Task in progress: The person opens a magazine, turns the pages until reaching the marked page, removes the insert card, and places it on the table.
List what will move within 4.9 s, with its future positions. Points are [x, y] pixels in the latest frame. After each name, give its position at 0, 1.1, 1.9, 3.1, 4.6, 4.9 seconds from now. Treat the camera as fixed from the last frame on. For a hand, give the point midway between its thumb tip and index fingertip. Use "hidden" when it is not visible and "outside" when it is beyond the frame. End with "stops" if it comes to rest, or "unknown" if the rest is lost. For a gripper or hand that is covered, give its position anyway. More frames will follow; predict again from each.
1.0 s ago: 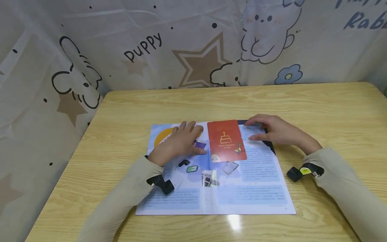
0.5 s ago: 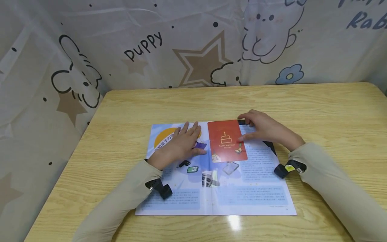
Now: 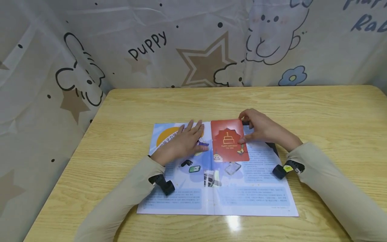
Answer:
red birthday card: [230, 141] [231, 140] [235, 139] [238, 140] [248, 141] [252, 142]
left hand: [206, 136] [205, 140] [206, 144] unknown
right hand: [238, 129] [239, 122] [243, 120] [245, 120] [255, 122] [258, 123]

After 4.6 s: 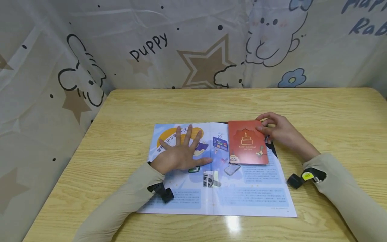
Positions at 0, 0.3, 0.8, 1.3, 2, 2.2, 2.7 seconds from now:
red birthday card: [248, 142] [251, 143] [265, 146] [278, 147] [287, 149] [291, 149] [299, 150]
right hand: [255, 124] [257, 124] [272, 127] [283, 129] [292, 130] [296, 129] [302, 129]

